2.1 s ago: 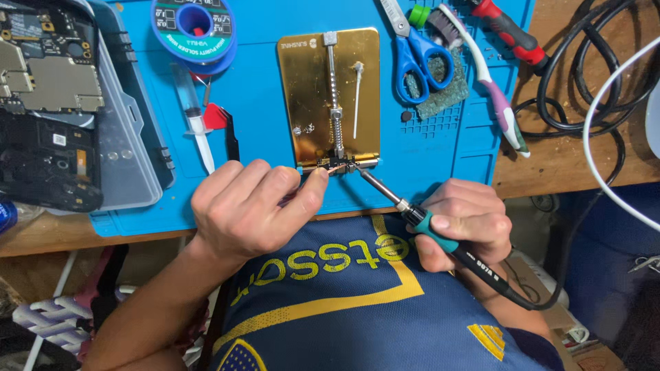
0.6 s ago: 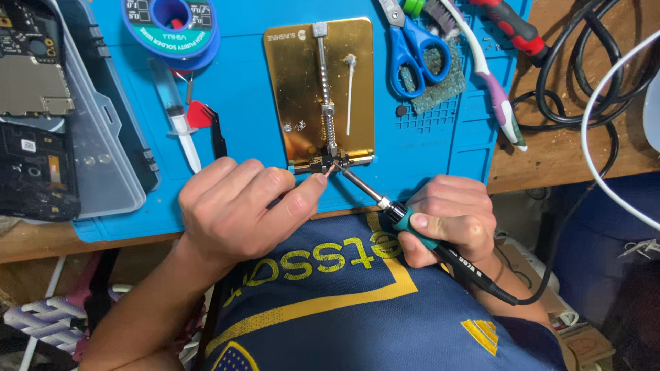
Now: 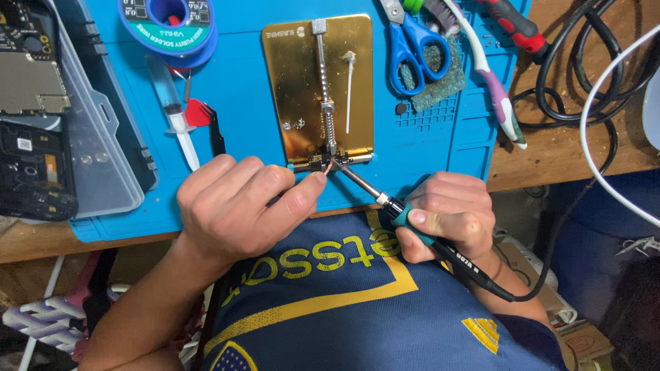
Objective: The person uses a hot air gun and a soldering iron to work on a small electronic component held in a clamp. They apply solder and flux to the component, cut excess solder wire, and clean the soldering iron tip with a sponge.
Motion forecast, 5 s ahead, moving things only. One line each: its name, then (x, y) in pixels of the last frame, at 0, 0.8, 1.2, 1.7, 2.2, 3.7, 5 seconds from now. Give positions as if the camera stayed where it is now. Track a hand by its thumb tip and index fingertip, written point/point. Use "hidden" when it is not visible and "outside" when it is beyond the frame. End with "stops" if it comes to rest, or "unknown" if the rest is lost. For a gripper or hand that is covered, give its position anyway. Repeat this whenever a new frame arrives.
soldering iron with teal grip: (412, 225) (421, 227) (415, 226) (423, 228) (431, 234) (419, 228) (415, 226)
left hand: (321, 172)/(314, 184) (320, 175)/(317, 183) (323, 173)/(315, 184) (324, 176)/(322, 186) (324, 185)/(315, 190) (327, 170)/(319, 181) (321, 173)/(317, 179)
right hand: (401, 228)/(420, 216) (408, 231)/(428, 218) (403, 227)/(422, 218) (411, 234)/(431, 221) (421, 240)/(438, 226) (407, 232)/(423, 221) (403, 230)/(419, 220)

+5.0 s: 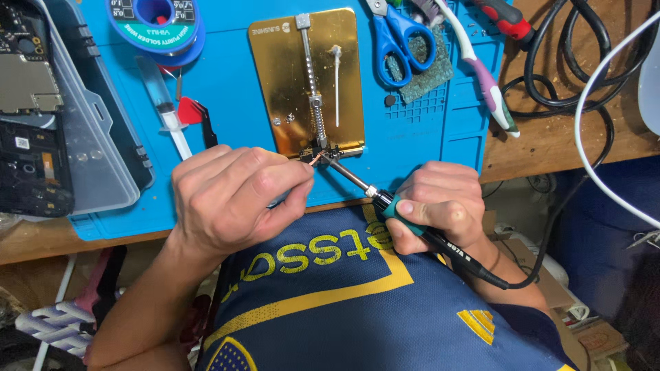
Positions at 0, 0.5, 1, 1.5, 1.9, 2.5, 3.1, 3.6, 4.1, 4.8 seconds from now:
soldering iron with teal grip: (403, 214) (407, 216) (408, 215) (410, 215) (409, 214) (412, 216) (412, 222) (464, 212) (530, 117) (443, 106)
left hand: (308, 164)/(304, 170) (306, 165)/(305, 175) (308, 165)/(307, 172) (311, 168)/(309, 173) (310, 167)/(309, 173) (317, 172)/(309, 174) (317, 176)/(311, 176) (308, 168)/(309, 177) (303, 141)/(331, 149) (281, 134)/(326, 132)
right hand: (392, 219)/(407, 207) (395, 218)/(413, 207) (395, 215)/(412, 207) (398, 216)/(415, 208) (397, 215)/(414, 208) (400, 217)/(416, 209) (399, 225)/(415, 218) (451, 215)/(487, 199) (579, 112)/(523, 104) (475, 101)/(440, 90)

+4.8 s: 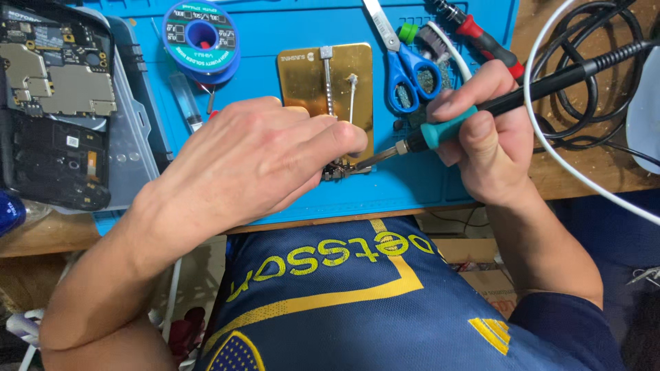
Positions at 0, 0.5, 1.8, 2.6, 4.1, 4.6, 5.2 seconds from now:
soldering iron with teal grip: (449, 128) (436, 132) (419, 115) (419, 114) (416, 114) (462, 106) (467, 207)
left hand: (302, 146)/(344, 145) (308, 145)/(338, 143) (340, 148)/(348, 138) (334, 144)/(345, 139) (340, 145)/(345, 139) (341, 186)/(335, 174) (329, 185)/(308, 163)
right hand: (476, 124)/(446, 114) (457, 125)/(435, 115) (438, 95)/(422, 92) (439, 94)/(420, 92) (435, 92)/(416, 91) (497, 98)/(460, 85) (483, 230)/(481, 198)

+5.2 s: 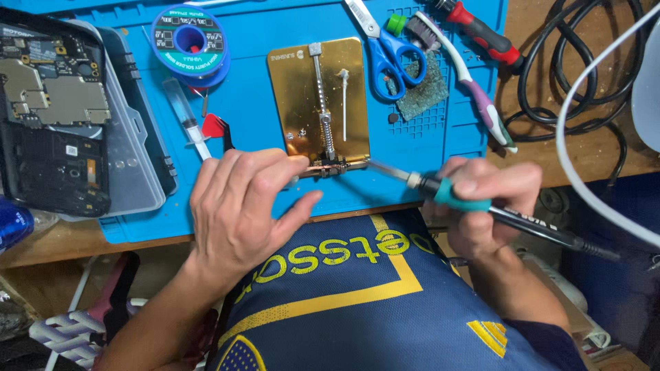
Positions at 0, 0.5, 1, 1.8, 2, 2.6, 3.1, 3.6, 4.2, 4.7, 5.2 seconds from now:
soldering iron with teal grip: (461, 199) (447, 185) (479, 155) (460, 200) (447, 210) (433, 207) (431, 204) stops
copper desoldering wick: (313, 169) (309, 166) (316, 180) (333, 170) (334, 171) stops
left hand: (323, 183)/(300, 162) (288, 158)/(290, 163) (300, 181)/(289, 186) (326, 181)/(324, 189) (330, 180)/(324, 194) (329, 178)/(322, 194) (327, 175)/(319, 197) (329, 177)/(316, 198) (329, 177)/(322, 196) (329, 175)/(321, 196) (331, 175)/(314, 200)
right hand: (477, 221)/(476, 189) (470, 208)/(439, 178) (521, 168)/(489, 143) (474, 218)/(472, 194) (438, 228)/(457, 208) (422, 218)/(435, 203) (419, 212)/(434, 200) (427, 206)/(436, 195) stops

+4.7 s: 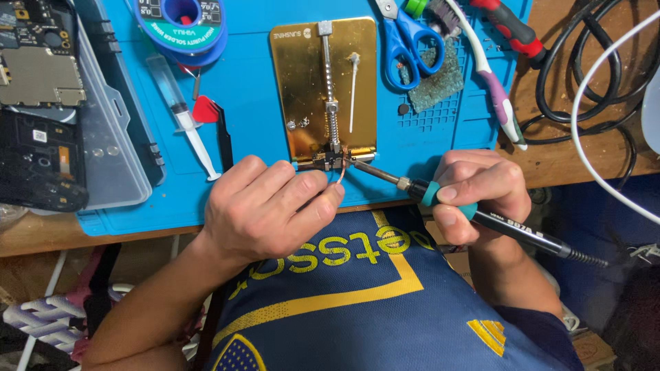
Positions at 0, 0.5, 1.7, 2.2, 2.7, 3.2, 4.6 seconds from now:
soldering iron with teal grip: (449, 201) (448, 201) (499, 160) (456, 113) (455, 95) (436, 103) (423, 107)
right hand: (440, 206)/(453, 195) (439, 207)/(451, 196) (520, 158)/(505, 143) (493, 111)/(451, 97) (499, 74)/(450, 73) (465, 91)/(436, 83) (447, 82)/(431, 77)

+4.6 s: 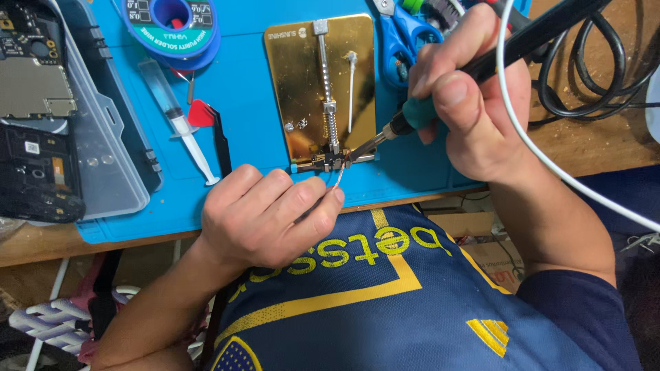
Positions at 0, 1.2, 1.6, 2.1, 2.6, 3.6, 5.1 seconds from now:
soldering iron with teal grip: (425, 107) (493, 121) (507, 206) (483, 201) (483, 202) (558, 237) (590, 236)
copper desoldering wick: (339, 177) (287, 177) hidden hidden hidden hidden hidden
left hand: (339, 183)/(332, 195) (282, 189)/(294, 206) (257, 101)/(284, 128) (261, 105)/(272, 81) (248, 108)/(276, 90) (301, 138)/(301, 119) outside
right hand: (451, 81)/(432, 75) (547, 128)/(489, 101) (503, 217)/(512, 183) (471, 218)/(488, 188) (465, 214)/(481, 195) (531, 251)/(545, 238) (541, 246)/(552, 244)

